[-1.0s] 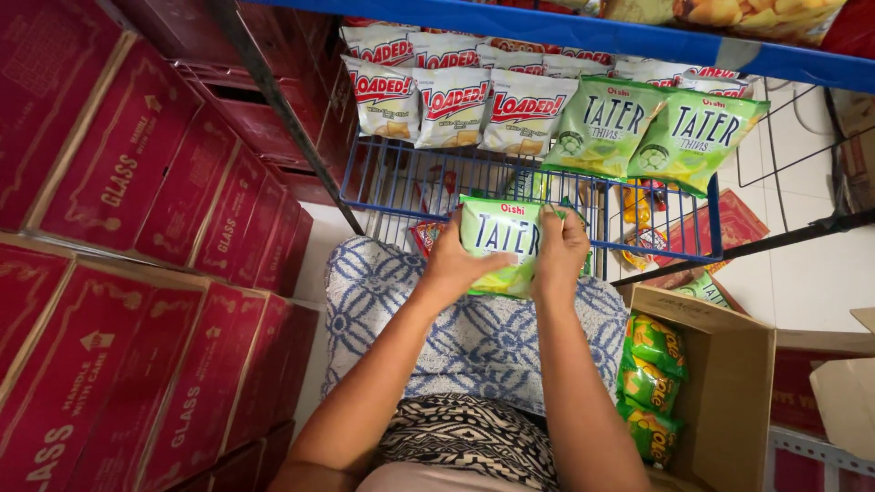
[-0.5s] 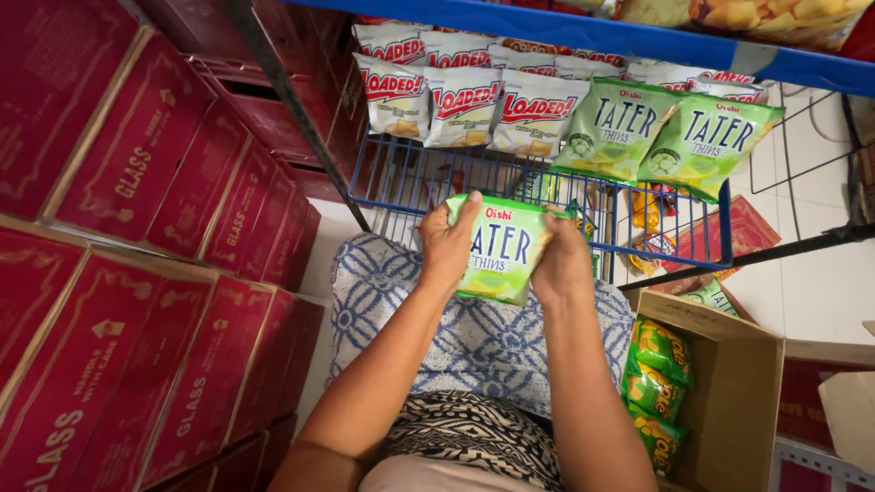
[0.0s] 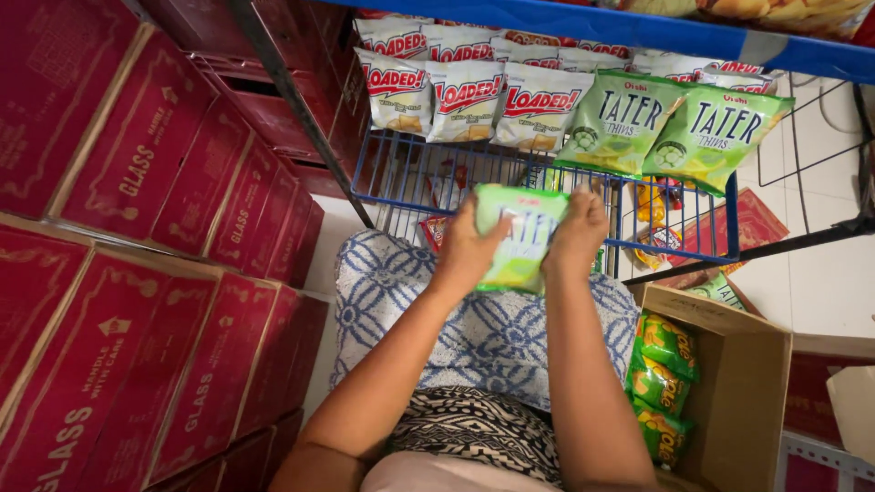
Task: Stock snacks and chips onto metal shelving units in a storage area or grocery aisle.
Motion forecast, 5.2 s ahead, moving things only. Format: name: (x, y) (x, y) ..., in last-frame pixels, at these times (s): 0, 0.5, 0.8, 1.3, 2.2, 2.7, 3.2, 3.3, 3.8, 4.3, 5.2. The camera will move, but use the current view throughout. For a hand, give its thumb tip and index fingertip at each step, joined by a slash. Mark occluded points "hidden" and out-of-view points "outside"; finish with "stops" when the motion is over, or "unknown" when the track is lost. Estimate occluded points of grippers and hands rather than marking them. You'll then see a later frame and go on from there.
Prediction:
green Oishi Tater Thins chip bag: (517, 238) (552, 209) (527, 203) (457, 175) (457, 210) (480, 227) (433, 128) (427, 122) (424, 103) stops
left hand: (497, 212)/(502, 201) (486, 242)/(483, 196) (544, 209)/(523, 166) (431, 160)/(439, 157) (447, 191)/(435, 183) (469, 200)/(458, 196) (421, 143)/(379, 109) (416, 143)/(369, 110) (416, 136)/(367, 99) (419, 137)/(367, 104) (459, 124)/(419, 77)
right hand: (582, 189)/(570, 206) (638, 166)/(624, 188) (603, 145)/(590, 158) (514, 215)/(523, 204) (507, 219)/(535, 186) (504, 223)/(520, 205) (437, 162)/(451, 121) (433, 156)/(447, 112) (431, 137)/(456, 105) (438, 142)/(460, 113) (445, 152)/(475, 131)

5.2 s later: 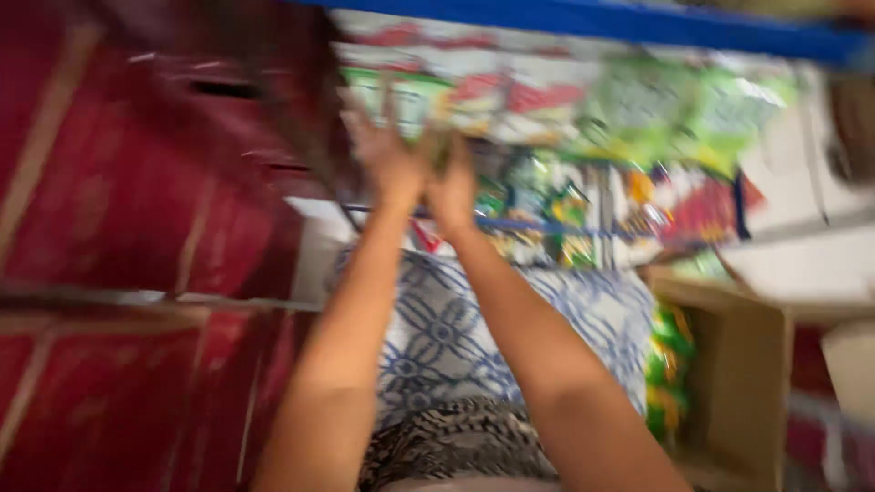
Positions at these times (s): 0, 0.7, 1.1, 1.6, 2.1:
green Oishi Tater Thins chip bag: (394, 107) (416, 172) stops
dark green and yellow snack bag: hidden hidden (735, 370) (753, 368) outside
right hand: (422, 155)/(452, 128) (691, 329)/(697, 314) (650, 378)/(647, 376) (626, 361)/(625, 366) (730, 405)/(732, 401)

